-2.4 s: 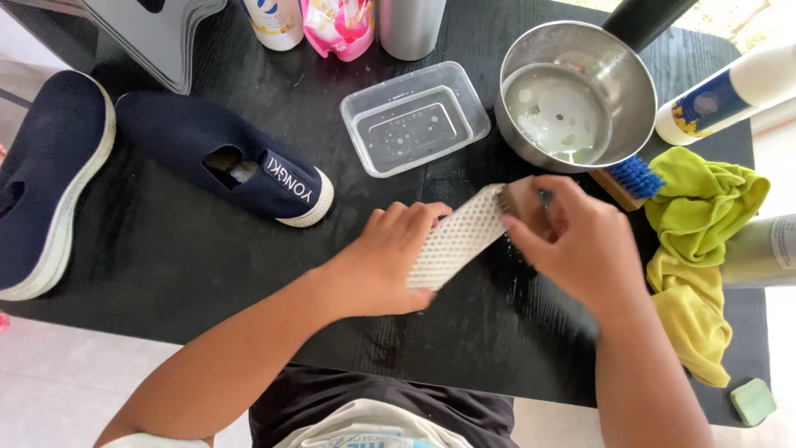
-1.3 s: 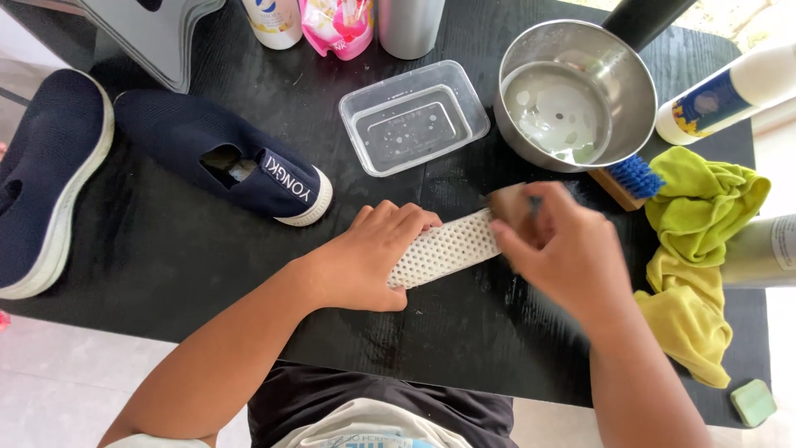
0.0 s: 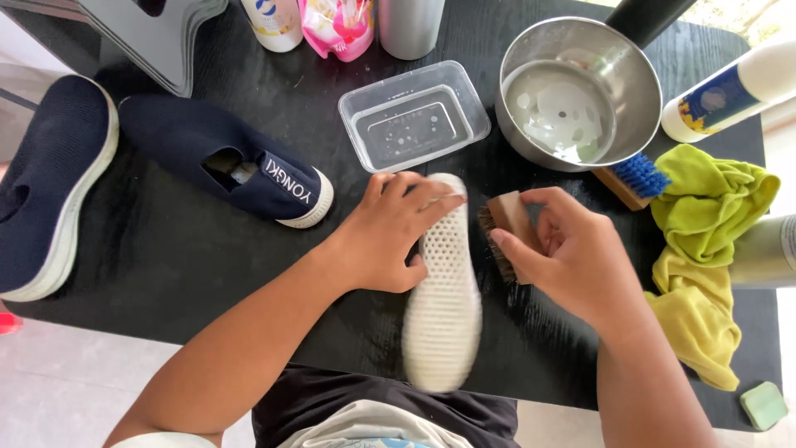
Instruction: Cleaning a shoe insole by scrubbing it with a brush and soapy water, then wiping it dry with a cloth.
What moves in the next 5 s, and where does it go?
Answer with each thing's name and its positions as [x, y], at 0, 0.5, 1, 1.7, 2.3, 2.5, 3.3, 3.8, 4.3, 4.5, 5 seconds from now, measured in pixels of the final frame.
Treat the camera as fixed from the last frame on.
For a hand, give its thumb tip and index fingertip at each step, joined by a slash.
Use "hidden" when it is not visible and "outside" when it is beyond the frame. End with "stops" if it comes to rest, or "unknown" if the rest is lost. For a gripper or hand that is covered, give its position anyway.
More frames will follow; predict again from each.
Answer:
white perforated shoe insole: [443, 284] [468, 247] [455, 237] [459, 243] [476, 250] [488, 222] [487, 207] [416, 148] [387, 151] [377, 176] [388, 224]
wooden brush with dark bristles: [510, 234] [472, 241] [517, 233] [560, 222] [579, 232] [597, 237] [586, 233] [501, 270] [527, 238] [559, 208] [587, 77]
left hand: [415, 260]/[458, 202] [448, 277]/[429, 227] [424, 273]/[406, 227] [414, 281]/[407, 237] [429, 275]/[425, 234] [406, 233]/[437, 217] [406, 227]/[450, 230] [445, 243]/[442, 192] [449, 242]/[443, 199] [452, 242]/[449, 210] [456, 258]/[453, 236]
right hand: [499, 239]/[517, 216] [463, 262]/[483, 233] [506, 247]/[525, 225] [544, 228]/[578, 219] [561, 236]/[594, 213] [588, 234]/[601, 230] [578, 238]/[621, 201] [497, 298]/[526, 235] [527, 257]/[553, 202] [565, 223]/[591, 168] [569, 89]/[594, 67]

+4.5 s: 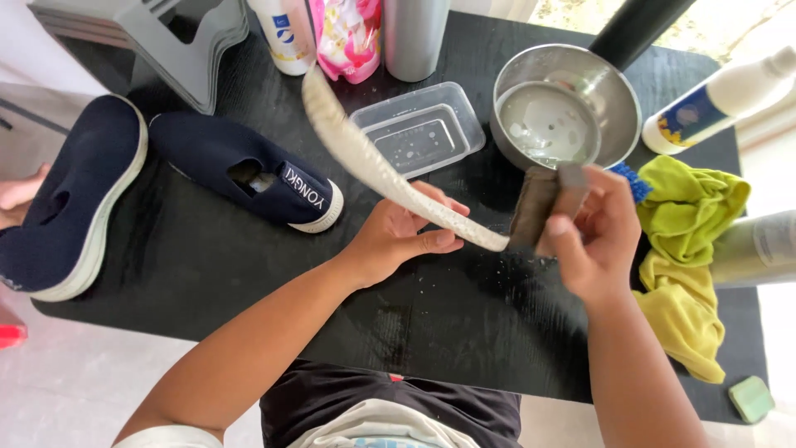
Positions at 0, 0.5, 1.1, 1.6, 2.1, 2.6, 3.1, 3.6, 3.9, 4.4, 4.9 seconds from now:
white perforated shoe insole: [388, 182] [397, 226] [401, 227] [396, 224] [392, 223] stops
wooden brush with dark bristles: [549, 209] [570, 97] [550, 117] [553, 124] [556, 119] [565, 112] [550, 121] [556, 118] [555, 119] [554, 117] [549, 115]
left hand: [455, 239]/[452, 212] [458, 254]/[455, 236] [461, 244]/[456, 231] [459, 237]/[455, 226] [454, 240]/[450, 229] [457, 238]/[453, 229] [455, 235]/[451, 227] [455, 237]/[451, 228] [456, 238]/[452, 229] [455, 241]/[451, 230] [451, 246]/[447, 235]
right hand: [554, 221]/[575, 174] [555, 107]/[576, 89] [540, 128]/[557, 107] [544, 135]/[558, 112] [545, 134]/[564, 111] [554, 127]/[573, 101] [538, 131]/[558, 110] [547, 129]/[564, 108] [547, 132]/[564, 109] [546, 132]/[562, 107] [540, 121]/[556, 108]

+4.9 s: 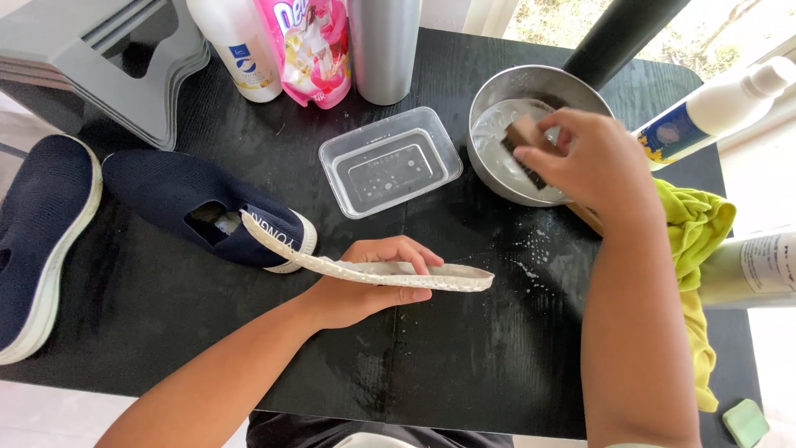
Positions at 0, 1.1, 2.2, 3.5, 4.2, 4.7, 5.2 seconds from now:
white perforated shoe insole: [361, 273] [361, 267] [361, 266] [359, 268] [361, 266] [364, 268] [371, 300]
wooden brush with dark bristles: [527, 146] [580, 86] [607, 74] [589, 83] [576, 91] [556, 98] [476, 134]
left hand: [428, 297]/[424, 285] [426, 293]/[425, 281] [428, 293]/[428, 281] [425, 295]/[424, 283] [425, 292]/[423, 280] [425, 294]/[424, 282] [422, 329]/[422, 313]
right hand: [519, 153]/[535, 137] [581, 88]/[601, 89] [632, 69]/[612, 42] [580, 88]/[597, 73] [564, 94]/[586, 87] [548, 100]/[569, 94] [455, 152]/[477, 116]

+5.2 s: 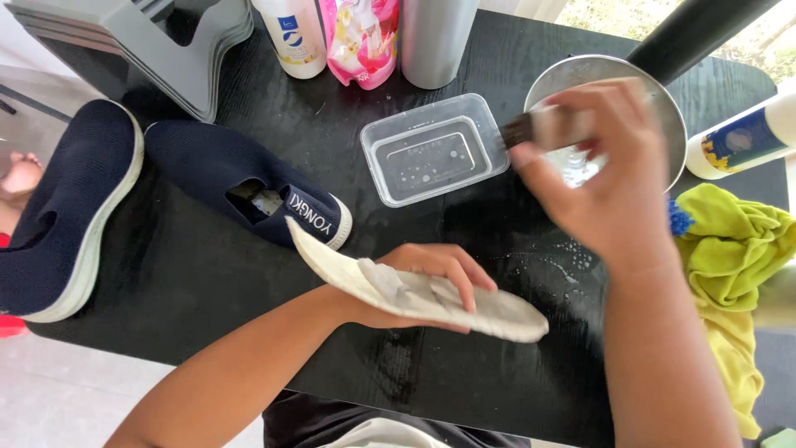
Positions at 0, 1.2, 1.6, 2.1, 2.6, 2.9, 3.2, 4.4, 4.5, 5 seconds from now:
white perforated shoe insole: [413, 296] [460, 273] [448, 260] [478, 248] [483, 244] [490, 250] [488, 251] [493, 264] stops
wooden brush with dark bristles: [542, 128] [425, 151] [420, 150] [421, 150] [416, 148] [414, 139] [416, 140] [433, 121] [442, 93] [438, 99]
left hand: [465, 331]/[466, 314] [443, 352]/[477, 310] [451, 331]/[472, 294] [453, 339]/[477, 301] [455, 334]/[467, 314] [455, 340]/[471, 322] [456, 339]/[468, 321] [453, 351]/[471, 332] [451, 352]/[474, 330] [453, 343]/[471, 327]
right hand: [517, 147]/[546, 109] [411, 171]/[427, 137] [407, 173]/[422, 134] [409, 176]/[414, 131] [421, 165]/[415, 129] [420, 156]/[418, 122] [420, 161]/[421, 127] [438, 137]/[448, 114] [441, 109]/[456, 89] [440, 120]/[455, 90]

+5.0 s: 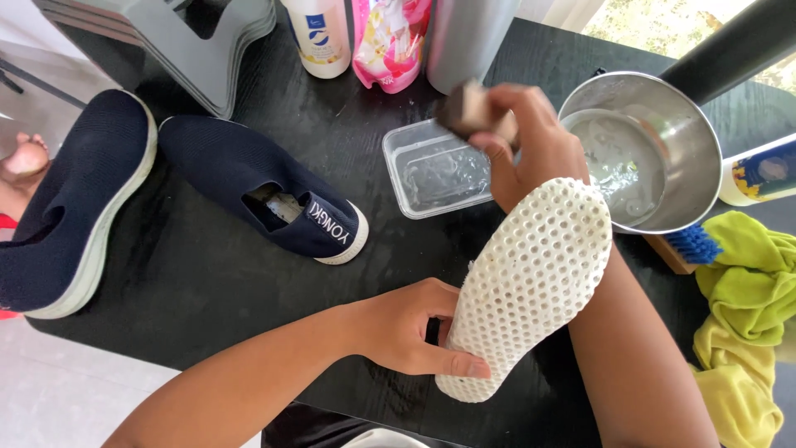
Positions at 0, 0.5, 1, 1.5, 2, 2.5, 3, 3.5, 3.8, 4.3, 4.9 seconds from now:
white perforated shoe insole: [525, 289] [525, 290] [523, 290] [524, 292] [544, 284] [522, 280] [524, 279] [525, 285] [524, 285] [490, 322] [492, 356]
wooden brush with dark bristles: [473, 112] [466, 119] [508, 86] [498, 93] [487, 125] [495, 122] [496, 110] [494, 110] [512, 106] [688, 58] [762, 165]
left hand: [481, 372]/[497, 354] [485, 370]/[502, 352] [481, 370]/[502, 350] [490, 366]/[511, 347] [521, 362]/[544, 338] [502, 348]/[514, 338] [491, 347]/[510, 328] [489, 349]/[514, 328] [489, 353]/[511, 331] [487, 335]/[505, 264] [498, 345]/[511, 312]
right hand: [474, 133]/[492, 103] [476, 139]/[488, 110] [504, 115]/[533, 74] [503, 111]/[505, 84] [490, 145]/[500, 111] [504, 151]/[509, 108] [504, 128]/[506, 111] [499, 131]/[510, 95] [513, 126]/[522, 92] [701, 79]/[712, 53] [759, 194]/[791, 168]

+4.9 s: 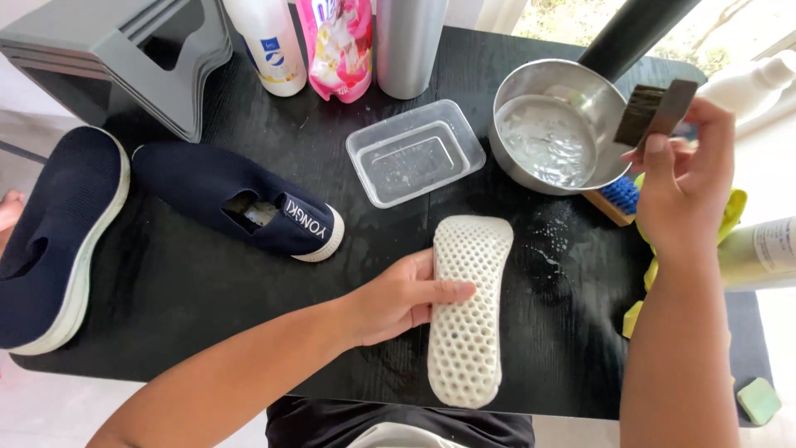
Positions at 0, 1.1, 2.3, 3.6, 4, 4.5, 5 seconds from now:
white perforated shoe insole: [469, 309] [441, 257] [441, 257] [441, 250] [440, 253] [446, 255] [441, 260]
wooden brush with dark bristles: [654, 115] [472, 317] [477, 298] [445, 337] [438, 346] [462, 307] [501, 243]
left hand: [471, 293]/[481, 271] [448, 238]/[444, 221] [450, 239]/[449, 217] [449, 237]/[445, 217] [448, 237]/[444, 216] [451, 242]/[448, 216] [451, 244]/[450, 219]
right hand: [657, 138]/[675, 113] [508, 387]/[471, 315] [482, 336]/[462, 302] [447, 383]/[428, 321] [438, 406]/[419, 348] [461, 346]/[448, 303] [493, 270]/[498, 221]

